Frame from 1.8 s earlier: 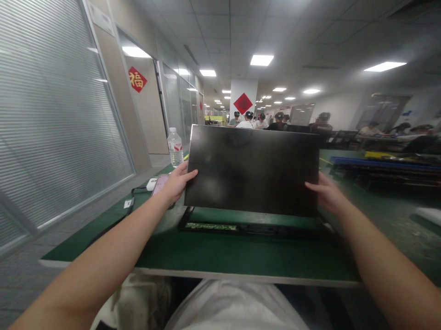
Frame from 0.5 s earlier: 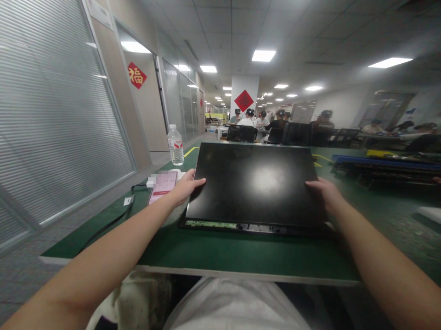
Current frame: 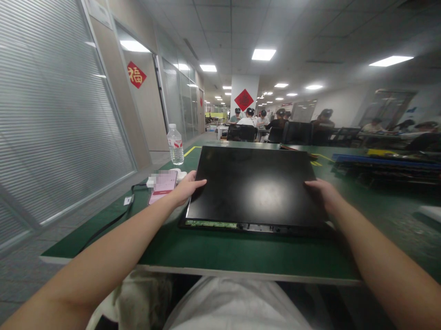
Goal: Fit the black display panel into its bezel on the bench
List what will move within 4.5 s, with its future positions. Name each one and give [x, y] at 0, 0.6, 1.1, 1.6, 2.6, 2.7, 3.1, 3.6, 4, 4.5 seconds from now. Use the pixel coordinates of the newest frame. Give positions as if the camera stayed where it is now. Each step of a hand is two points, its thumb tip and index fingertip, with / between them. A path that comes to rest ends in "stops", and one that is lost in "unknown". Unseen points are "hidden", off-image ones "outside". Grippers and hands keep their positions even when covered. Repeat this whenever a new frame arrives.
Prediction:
left hand: [209, 182]/[205, 175] [212, 190]/[207, 180] [211, 190]/[204, 182] [212, 190]/[208, 181] [213, 191]/[209, 183] stops
right hand: [305, 184]/[303, 181] [302, 187]/[301, 185] [298, 189]/[297, 186] [298, 190]/[299, 187] [297, 191]/[297, 188] [297, 191]/[295, 188] stops

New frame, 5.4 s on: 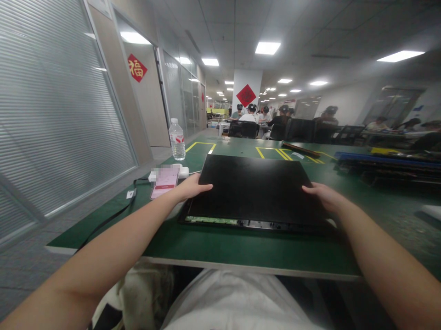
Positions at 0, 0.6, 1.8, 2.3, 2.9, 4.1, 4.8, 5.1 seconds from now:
black display panel: [257, 188] [257, 187] [252, 180] [244, 183] [246, 186] [249, 187] stops
left hand: [216, 189]/[213, 181] [217, 186]/[213, 179] [211, 177]/[205, 170] [204, 175]/[201, 172] [208, 180]/[205, 179] [212, 183]/[208, 179] stops
right hand: [299, 190]/[295, 184] [299, 190]/[295, 185] [303, 186]/[296, 184] [303, 186]/[301, 181] [304, 182]/[302, 181] [305, 184]/[305, 184] [304, 185]/[304, 187] [303, 187]/[303, 188]

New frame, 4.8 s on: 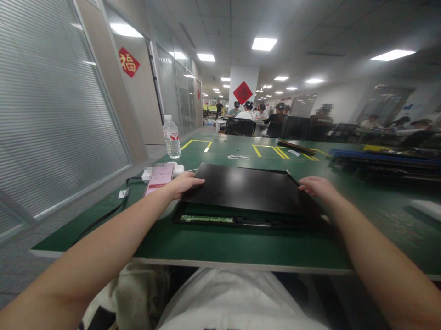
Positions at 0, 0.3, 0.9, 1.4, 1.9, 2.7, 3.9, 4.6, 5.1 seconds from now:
right hand: [299, 182]/[299, 184] [299, 184]/[298, 185] [300, 185]/[298, 186] [305, 184]/[300, 184] [303, 194]/[297, 194] stops

